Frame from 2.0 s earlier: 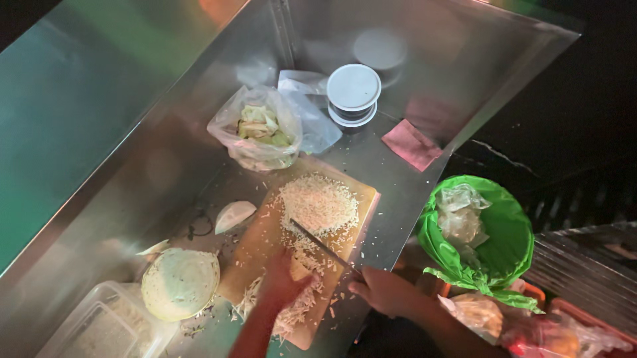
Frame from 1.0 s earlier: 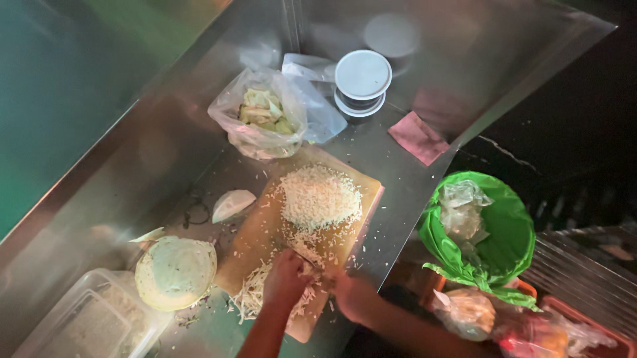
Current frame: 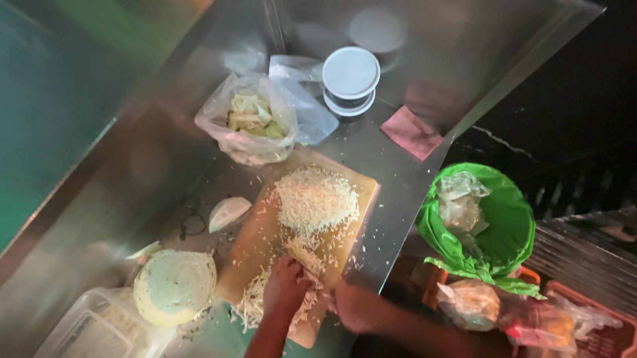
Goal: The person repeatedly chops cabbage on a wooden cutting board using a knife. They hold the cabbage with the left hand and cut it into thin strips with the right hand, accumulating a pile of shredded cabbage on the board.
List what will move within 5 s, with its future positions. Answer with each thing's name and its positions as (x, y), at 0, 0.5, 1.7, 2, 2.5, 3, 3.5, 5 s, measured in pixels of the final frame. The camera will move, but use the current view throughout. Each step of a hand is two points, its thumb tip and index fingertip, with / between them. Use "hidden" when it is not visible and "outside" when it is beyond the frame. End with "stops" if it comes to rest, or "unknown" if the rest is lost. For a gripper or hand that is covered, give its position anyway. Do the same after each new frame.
kitchen knife: (313, 275) (311, 270) (308, 273) (310, 268) (314, 275) (315, 271) (317, 279) (316, 255)
left hand: (311, 283)/(301, 277) (312, 286)/(299, 279) (307, 286)/(297, 281) (308, 288)/(298, 282) (312, 287)/(303, 273) (315, 283)/(302, 277) (313, 282)/(303, 277) (313, 297)/(290, 267)
right hand: (325, 302)/(336, 301) (324, 295)/(335, 290) (323, 297)/(330, 289) (334, 292)/(342, 286) (332, 302)/(343, 291) (341, 298)/(348, 289) (338, 301)/(348, 293) (341, 281)/(351, 271)

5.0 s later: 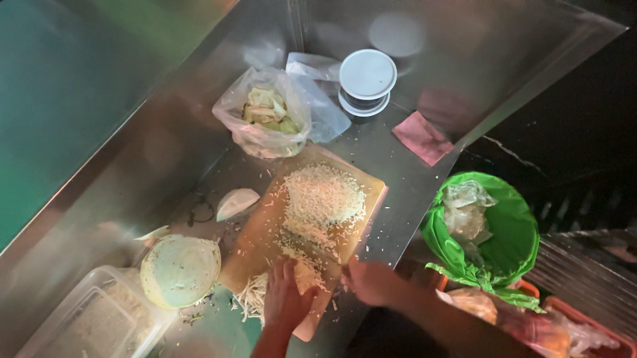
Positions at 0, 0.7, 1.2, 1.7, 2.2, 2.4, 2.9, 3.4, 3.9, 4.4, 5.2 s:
kitchen knife: (320, 251) (312, 268) (311, 271) (312, 276) (315, 264) (314, 266) (310, 270) (309, 275) (309, 277) (313, 282) (318, 263)
left hand: (314, 291)/(294, 260) (307, 282)/(297, 278) (307, 282)/(300, 275) (308, 282)/(296, 277) (316, 288)/(306, 273) (313, 288)/(304, 278) (307, 285)/(299, 280) stops
right hand: (343, 277)/(353, 268) (331, 299)/(336, 288) (325, 297)/(334, 287) (321, 299)/(330, 290) (338, 287)/(347, 279) (332, 290)/(343, 281) (327, 296)/(333, 291) (324, 304)/(330, 297) (318, 306)/(328, 292) (319, 301)/(328, 289) (344, 279)/(352, 273)

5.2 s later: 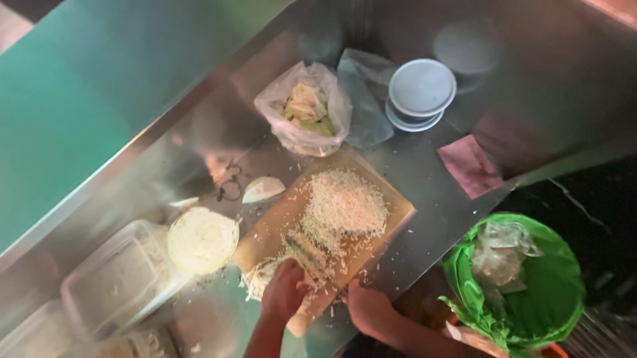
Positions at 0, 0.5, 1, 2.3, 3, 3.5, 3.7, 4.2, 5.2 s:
kitchen knife: (322, 271) (341, 261) (327, 282) (322, 261) (328, 265) (327, 269) (329, 265) (326, 268) (318, 270)
bunch of cabbage strips: (277, 280) (280, 279) (276, 288) (284, 285) (287, 290) (283, 287) stops
left hand: (309, 291)/(300, 281) (320, 297)/(285, 241) (314, 290)/(287, 255) (320, 275)/(315, 266) (330, 280)/(319, 268) (317, 283)/(318, 281) (316, 282)/(316, 276) stops
right hand: (342, 294)/(353, 289) (356, 301)/(370, 295) (345, 303)/(358, 290) (336, 299)/(348, 296) (347, 304)/(357, 291) (342, 308)/(351, 296) (346, 310)/(350, 299) (330, 310)/(334, 304) (318, 304)/(330, 299)

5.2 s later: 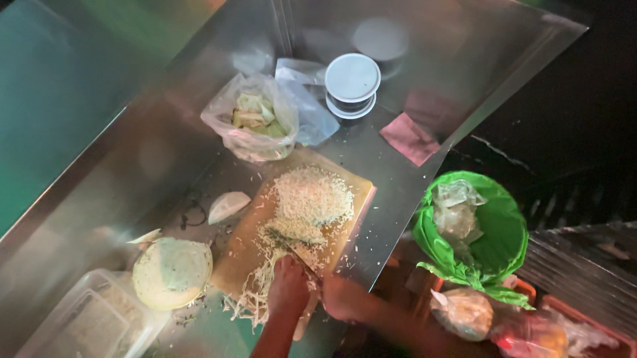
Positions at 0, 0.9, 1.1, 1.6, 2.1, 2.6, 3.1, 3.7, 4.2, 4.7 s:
kitchen knife: (303, 263) (305, 244) (306, 249) (309, 255) (305, 256) (302, 260) (308, 267) (308, 272) (302, 267) (301, 266)
left hand: (304, 277)/(301, 272) (320, 276)/(271, 251) (318, 282)/(286, 252) (310, 276)/(297, 268) (307, 271)/(296, 263) (305, 273)/(296, 266) (307, 275)/(294, 268) (304, 275)/(294, 275) (301, 275)/(294, 272) (302, 272)/(294, 269)
right hand: (311, 293)/(321, 286) (332, 269)/(338, 259) (331, 271)/(338, 260) (329, 277)/(330, 272) (326, 284)/(328, 276) (322, 289)/(324, 281) (320, 287)/(323, 275) (324, 285)/(332, 276) (317, 287)/(323, 278) (319, 296)/(323, 288)

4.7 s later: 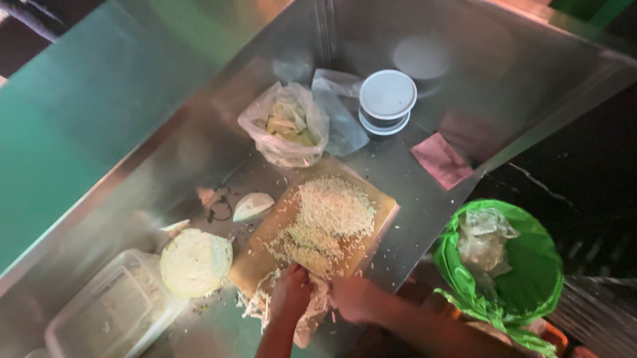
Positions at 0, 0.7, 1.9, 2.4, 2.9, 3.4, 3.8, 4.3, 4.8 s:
kitchen knife: (316, 275) (317, 269) (314, 281) (315, 283) (312, 275) (315, 288) (310, 285) (309, 281) (323, 248)
left hand: (315, 281)/(308, 278) (330, 309)/(311, 281) (314, 289)/(308, 289) (314, 292)/(309, 288) (310, 295)/(298, 289) (312, 291)/(304, 280) (312, 293)/(305, 290) (309, 290)/(302, 287) (285, 279)/(275, 283)
right hand: (329, 308)/(334, 301) (340, 297)/(351, 284) (325, 313)/(332, 308) (327, 316)/(326, 308) (329, 305)/(337, 305) (322, 307)/(329, 302) (320, 313)/(325, 302) (326, 303)/(336, 296) (335, 275)/(343, 264)

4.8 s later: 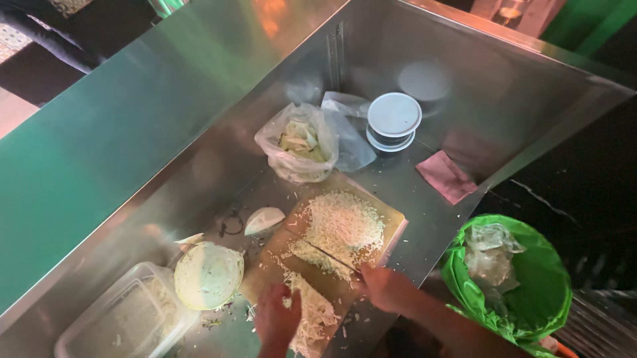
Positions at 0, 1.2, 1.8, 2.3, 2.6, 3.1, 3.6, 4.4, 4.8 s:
kitchen knife: (336, 260) (338, 276) (334, 291) (331, 291) (332, 296) (331, 299) (332, 307) (336, 289) (338, 300)
bunch of cabbage strips: (302, 311) (299, 318) (293, 320) stops
left hand: (298, 291)/(288, 296) (336, 291)/(306, 277) (328, 309)/(321, 301) (326, 308)/(327, 298) (329, 309)/(326, 297) (324, 307)/(323, 296) (326, 308)/(323, 299) (328, 309)/(321, 300) (329, 312)/(306, 290)
right hand: (348, 287)/(355, 276) (355, 314)/(353, 282) (344, 314)/(352, 307) (340, 318)/(347, 313) (343, 325)/(351, 318) (335, 320)/(345, 301) (332, 324)/(343, 311) (341, 314)/(353, 302) (347, 315)/(355, 302)

